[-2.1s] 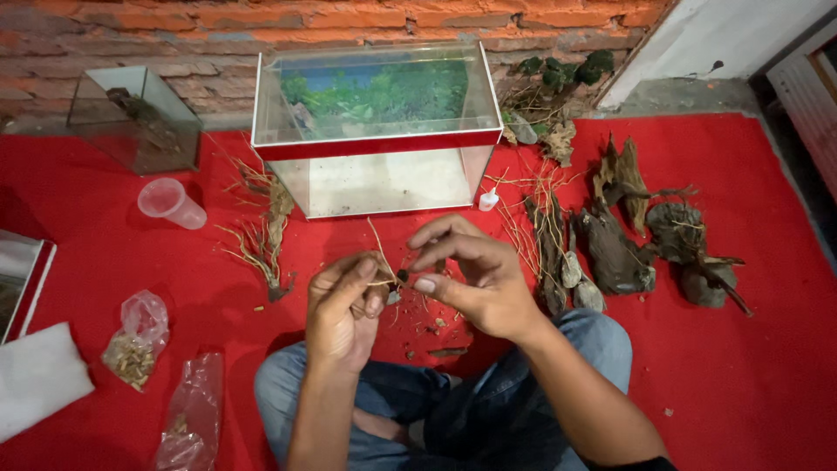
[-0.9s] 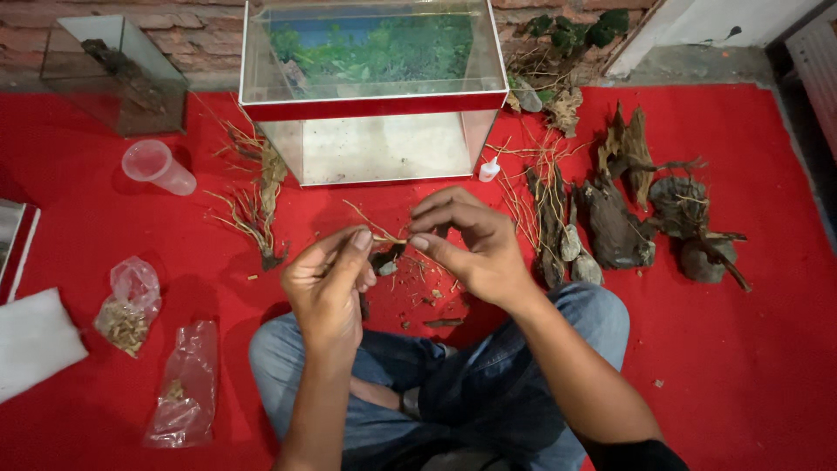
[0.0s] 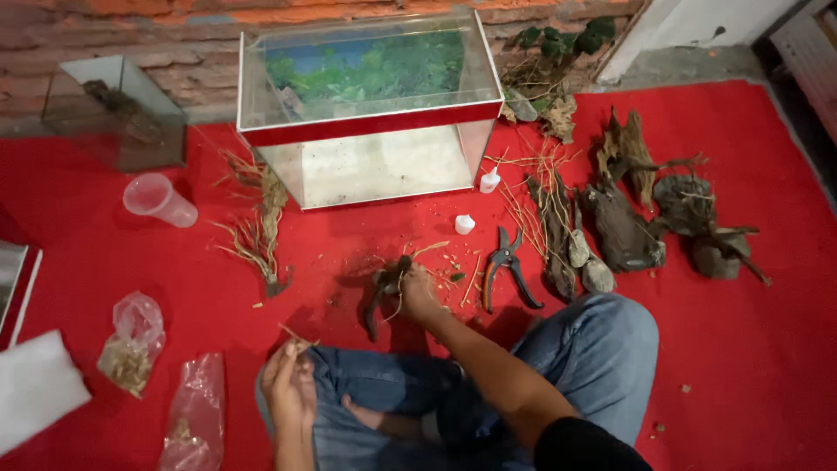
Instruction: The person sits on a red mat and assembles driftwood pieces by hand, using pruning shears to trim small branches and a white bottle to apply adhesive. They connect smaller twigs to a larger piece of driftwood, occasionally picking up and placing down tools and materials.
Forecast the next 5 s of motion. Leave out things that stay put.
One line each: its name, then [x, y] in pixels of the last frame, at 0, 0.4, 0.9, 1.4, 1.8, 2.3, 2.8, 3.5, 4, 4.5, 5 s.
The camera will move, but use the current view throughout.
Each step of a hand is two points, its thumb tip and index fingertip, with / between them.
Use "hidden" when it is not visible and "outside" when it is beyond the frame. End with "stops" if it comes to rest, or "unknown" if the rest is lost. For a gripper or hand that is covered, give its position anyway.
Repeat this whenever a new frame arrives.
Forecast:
thin forked tan twig: [301, 340] [307, 345] [306, 345] [271, 348] [337, 298] [365, 276] [380, 285] [397, 288] [404, 280] [403, 286] [402, 289]
dark curved driftwood branch: [385, 285] [392, 263] [404, 250] [393, 245] [410, 243] [412, 243] [412, 243] [412, 243] [412, 243] [412, 243] [404, 253]
rounded grey stone: [598, 276] [598, 276] [598, 276] [598, 276] [598, 276] [598, 276] [598, 276] [600, 275] [602, 275] [646, 261] [503, 297]
left hand: [292, 349]/[295, 341] [298, 351]/[302, 346] [298, 353]/[303, 351] [266, 349]/[256, 352] [329, 304]/[327, 300] [360, 281]/[361, 276] [377, 291]/[378, 285] [395, 288]/[391, 272] [401, 284]/[398, 274] [399, 289]/[394, 277] [400, 289]/[398, 288]
right hand: [387, 294]/[390, 280] [399, 272]/[400, 262] [401, 260]/[409, 242] [432, 288]/[435, 243] [415, 258]/[426, 250] [479, 302]/[462, 277] [569, 267]/[589, 228] [591, 263]/[597, 239] [596, 286]/[615, 283] [673, 263]/[650, 274] [506, 285]/[510, 281]

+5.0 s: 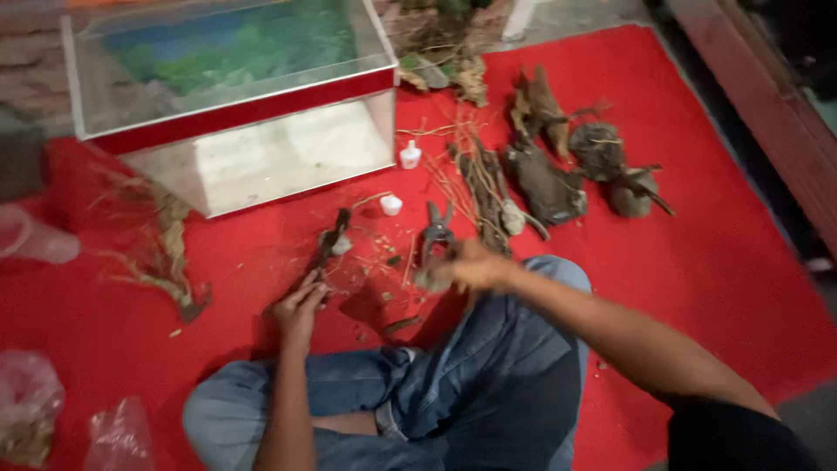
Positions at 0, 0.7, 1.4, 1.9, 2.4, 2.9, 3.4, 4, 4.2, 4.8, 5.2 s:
thin forked tan twig: [328, 288] [327, 292] [327, 289] [318, 282] [300, 294] [311, 254] [325, 246] [329, 245] [329, 243] [317, 243] [318, 239]
rounded grey stone: [433, 277] [350, 225] [337, 223] stops
left hand: [325, 288]/[324, 287] [324, 292]/[322, 288] [322, 291]/[320, 287] [315, 288]/[314, 284] [299, 299]/[294, 296] [317, 258]/[308, 255] [327, 255]/[319, 248] [333, 253]/[325, 248] [329, 254]/[322, 247] [321, 242]/[312, 238] [321, 243]/[314, 239]
right hand: [433, 265]/[438, 260] [351, 234]/[360, 218] [352, 232]/[349, 214] [354, 243]/[356, 214] [404, 335]/[409, 315] [443, 303]/[427, 288] [446, 260]/[442, 262] [438, 262]/[433, 262] [436, 264]/[431, 263] stops

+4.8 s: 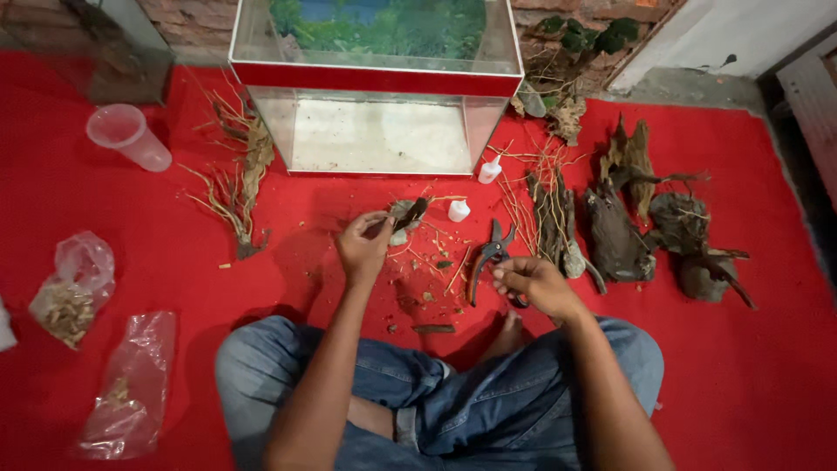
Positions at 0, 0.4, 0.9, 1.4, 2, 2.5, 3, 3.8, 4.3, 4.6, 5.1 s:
thin forked tan twig: [390, 220] [391, 217] [379, 210] [382, 210] [388, 214] [388, 219] [375, 233] [349, 227] [333, 224] [338, 224] [338, 228]
dark curved driftwood branch: [403, 218] [403, 218] [403, 218] [403, 218] [403, 218] [403, 218] [400, 222] [387, 230] [381, 223] [379, 232] [389, 229]
left hand: [394, 220]/[386, 214] [393, 222]/[387, 216] [381, 212]/[374, 207] [381, 215]/[377, 210] [387, 217]/[384, 213] [385, 225]/[381, 221] [380, 240]/[376, 235] [350, 244]/[348, 249] [344, 223]/[338, 225] [350, 227]/[344, 228] [344, 232]/[338, 232]
right hand: [498, 278]/[494, 277] [494, 276]/[492, 275] [491, 277]/[491, 276] [490, 275]/[489, 277] [487, 276]/[486, 277] [487, 274]/[487, 274] [421, 204]/[416, 201] [409, 205]/[420, 207] [404, 218]/[408, 202] [406, 230]/[409, 216] [434, 229]/[436, 212]

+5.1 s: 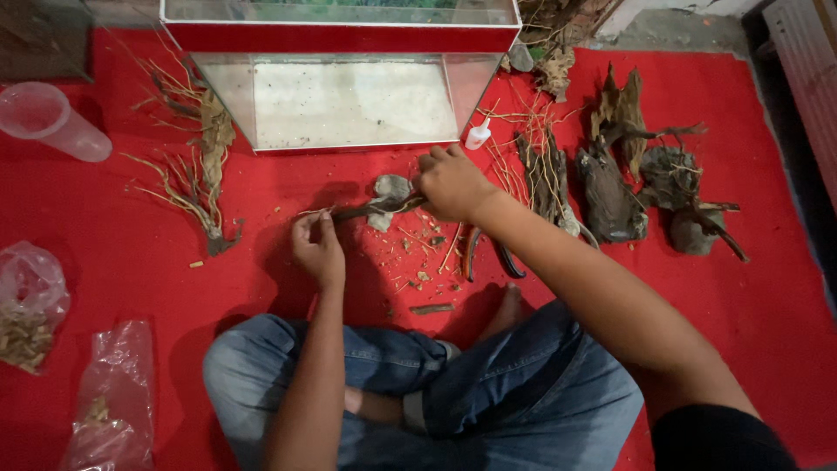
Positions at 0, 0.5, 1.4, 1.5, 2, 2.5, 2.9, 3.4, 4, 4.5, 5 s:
thin forked tan twig: [318, 212] [318, 217] [394, 207] [396, 206] [398, 204] [386, 204] [394, 205] [392, 204] [392, 204] [395, 205] [393, 198]
dark curved driftwood branch: [373, 207] [376, 210] [390, 206] [392, 206] stops
left hand: [326, 215]/[318, 216] [319, 220]/[311, 221] [398, 214]/[393, 208] [399, 215]/[393, 208] [398, 211]/[391, 207] [391, 210]/[383, 205] [396, 213]/[389, 208] [394, 213]/[388, 208] [397, 214]/[391, 209] [399, 213]/[391, 209] [396, 207]/[390, 204]
right hand: [426, 207]/[426, 188] [431, 207]/[426, 192] [437, 205]/[433, 190] [436, 205]/[434, 192] [437, 205]/[437, 194] [435, 206]/[432, 188] [435, 206]/[434, 193] [434, 207]/[431, 192] [436, 206]/[432, 190] [440, 204]/[440, 184] [440, 197]/[438, 187]

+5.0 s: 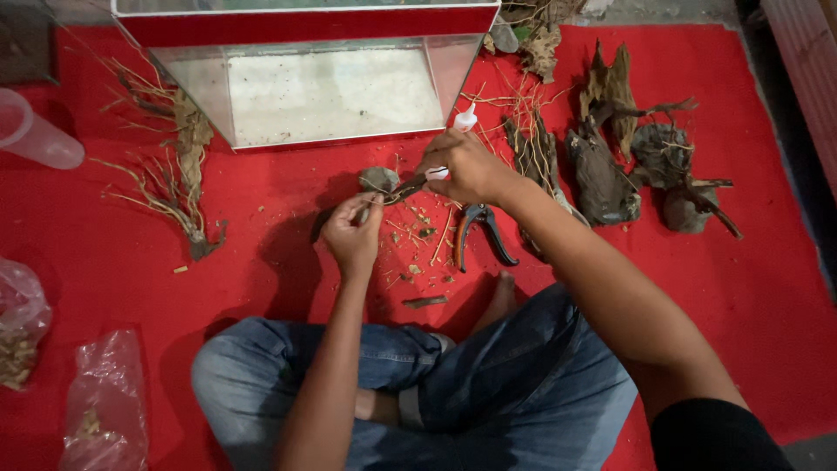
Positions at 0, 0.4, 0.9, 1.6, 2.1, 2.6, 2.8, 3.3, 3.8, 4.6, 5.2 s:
thin forked tan twig: [377, 191] [380, 194] [387, 196] [387, 191] [367, 177] [363, 167] [365, 162] [377, 169] [392, 181] [390, 189] [350, 197]
dark curved driftwood branch: [383, 198] [385, 199] [391, 197] [392, 196] [388, 193] [377, 183] [379, 182] [389, 185] [398, 186] [398, 189] [386, 195]
left hand: [380, 201]/[374, 198] [386, 203]/[378, 197] [388, 199]/[383, 190] [392, 201]/[389, 192] [372, 189]/[372, 184] [362, 174]/[362, 169] [366, 172]/[367, 168] [377, 177]/[377, 172] [390, 187]/[389, 182] [390, 193]/[391, 187] [361, 208]/[359, 202]
right hand: [425, 189]/[422, 178] [425, 189]/[424, 179] [426, 188]/[422, 180] [425, 186]/[423, 178] [414, 185]/[419, 177] [401, 153]/[402, 150] [401, 156]/[402, 151] [413, 162]/[407, 158] [425, 179]/[420, 169] [428, 180]/[421, 171] [425, 185]/[416, 174]

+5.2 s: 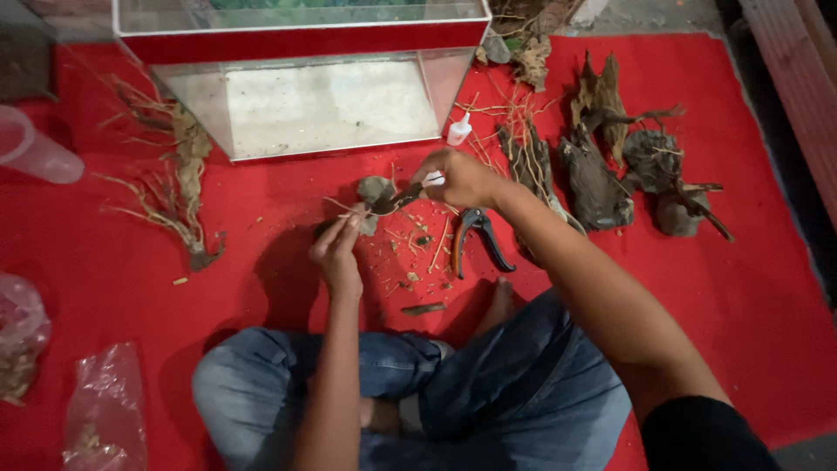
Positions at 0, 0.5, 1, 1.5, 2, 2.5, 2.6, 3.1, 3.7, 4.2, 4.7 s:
thin forked tan twig: [348, 208] [319, 240] [362, 241] [394, 260] [391, 276] [422, 242] [415, 247] [359, 214] [336, 214] [308, 208] [302, 229]
dark curved driftwood branch: [383, 205] [364, 215] [378, 216] [378, 216] [378, 216] [378, 216] [378, 216] [378, 216] [378, 216] [368, 211] [357, 221]
left hand: [359, 219]/[357, 213] [335, 250]/[330, 236] [374, 246]/[371, 239] [409, 272]/[391, 243] [408, 291]/[396, 237] [366, 258]/[358, 242] [384, 254]/[379, 241] [363, 230]/[360, 227] [335, 222]/[332, 219] [305, 214]/[304, 216] [307, 235]/[300, 236]
right hand: [422, 195]/[412, 185] [419, 204]/[407, 187] [391, 255]/[386, 240] [422, 258]/[418, 255] [421, 272]/[418, 267] [447, 245]/[440, 242] [440, 250]/[432, 245] [450, 204]/[440, 195] [446, 184]/[442, 172] [412, 212]/[412, 200] [390, 199]/[383, 182]

